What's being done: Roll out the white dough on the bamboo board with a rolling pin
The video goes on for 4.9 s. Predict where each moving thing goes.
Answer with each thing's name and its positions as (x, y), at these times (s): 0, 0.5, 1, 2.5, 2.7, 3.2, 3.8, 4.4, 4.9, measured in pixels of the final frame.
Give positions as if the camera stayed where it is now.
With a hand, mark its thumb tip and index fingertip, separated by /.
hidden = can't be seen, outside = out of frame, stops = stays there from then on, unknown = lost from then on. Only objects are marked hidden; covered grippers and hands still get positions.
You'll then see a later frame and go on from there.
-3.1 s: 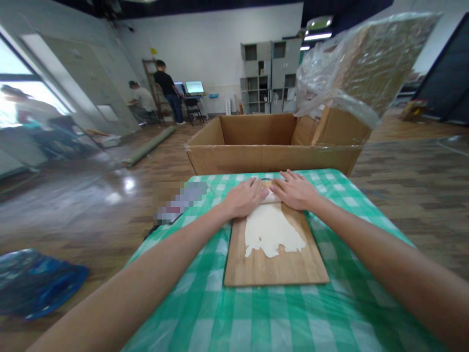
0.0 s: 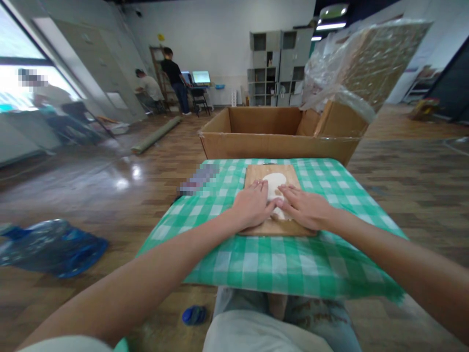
wooden rolling pin: (278, 202) (276, 184) (277, 186) (289, 219) (288, 214) (280, 186) (288, 176) (315, 182) (315, 184)
flattened white dough: (275, 197) (275, 197) (275, 197) (275, 197) (275, 197) (275, 197) (275, 197) (276, 196) (282, 182)
left hand: (278, 200)/(267, 184) (272, 170)/(267, 167) unknown
right hand: (279, 205)/(277, 191) (276, 167)/(275, 168) (276, 171)/(275, 172) (292, 263)/(288, 216) (287, 242)/(285, 204) (281, 184)/(285, 177) (291, 179)/(296, 180) (309, 178)/(316, 185) (306, 165)/(307, 178)

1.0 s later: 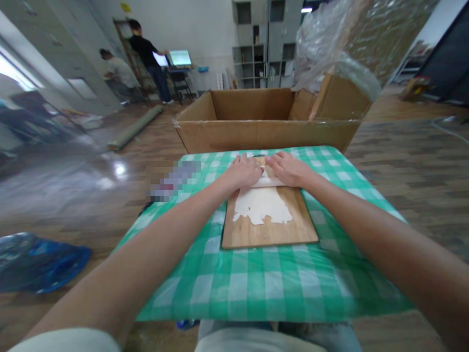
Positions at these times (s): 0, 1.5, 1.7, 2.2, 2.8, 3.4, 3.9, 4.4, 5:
wooden rolling pin: (268, 182) (284, 228) (283, 221) (272, 183) (281, 170) (312, 175) (312, 178) (305, 177) (305, 177)
flattened white dough: (261, 199) (261, 199) (261, 199) (261, 199) (261, 199) (267, 197) (273, 184) (280, 193) (278, 200)
right hand: (267, 165)/(266, 165) (290, 282)/(282, 225) (283, 255)/(278, 208) (274, 181)/(277, 171) (285, 173)/(290, 173) (305, 170)/(312, 178) (301, 156)/(303, 171) (283, 169)/(286, 180) (281, 177)/(283, 180)

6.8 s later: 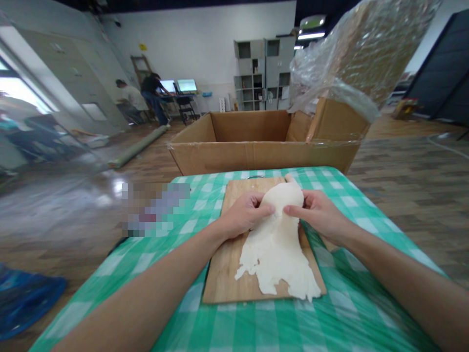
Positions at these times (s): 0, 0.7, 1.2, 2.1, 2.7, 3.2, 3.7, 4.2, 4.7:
flattened white dough: (280, 242) (279, 243) (280, 242) (279, 236) (282, 231) (277, 229) stops
left hand: (280, 212)/(282, 215) (278, 214)/(280, 217) (277, 214)/(283, 207) (282, 210)/(284, 207) (278, 206)/(278, 205) (274, 200)/(278, 195) (275, 201)/(279, 196) (275, 201)/(279, 194) (281, 214)/(282, 207)
right hand: (283, 211)/(282, 210) (282, 212)/(284, 212) (282, 210)/(282, 209) (281, 214)/(284, 215) (284, 220)/(286, 222) (282, 216)/(284, 220) (283, 217)/(287, 220) (281, 213)/(284, 219) (279, 211)/(279, 213)

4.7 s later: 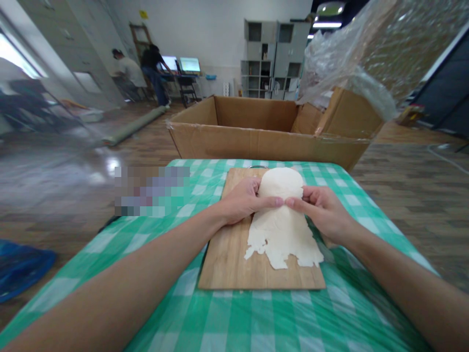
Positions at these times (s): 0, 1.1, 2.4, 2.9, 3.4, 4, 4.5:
flattened white dough: (281, 220) (277, 215) (278, 227) (277, 227) (273, 224) (270, 225) (272, 238)
left hand: (285, 206)/(286, 199) (279, 187)/(279, 187) (286, 197)/(287, 194) (281, 184)/(285, 183) (271, 177)/(275, 179) (265, 190)/(274, 172) (273, 184)/(281, 180)
right hand: (284, 202)/(282, 205) (281, 225)/(278, 216) (290, 189)/(287, 191) (292, 185)/(291, 193) (289, 192)/(286, 175) (286, 197)/(282, 190) (288, 196)/(279, 180)

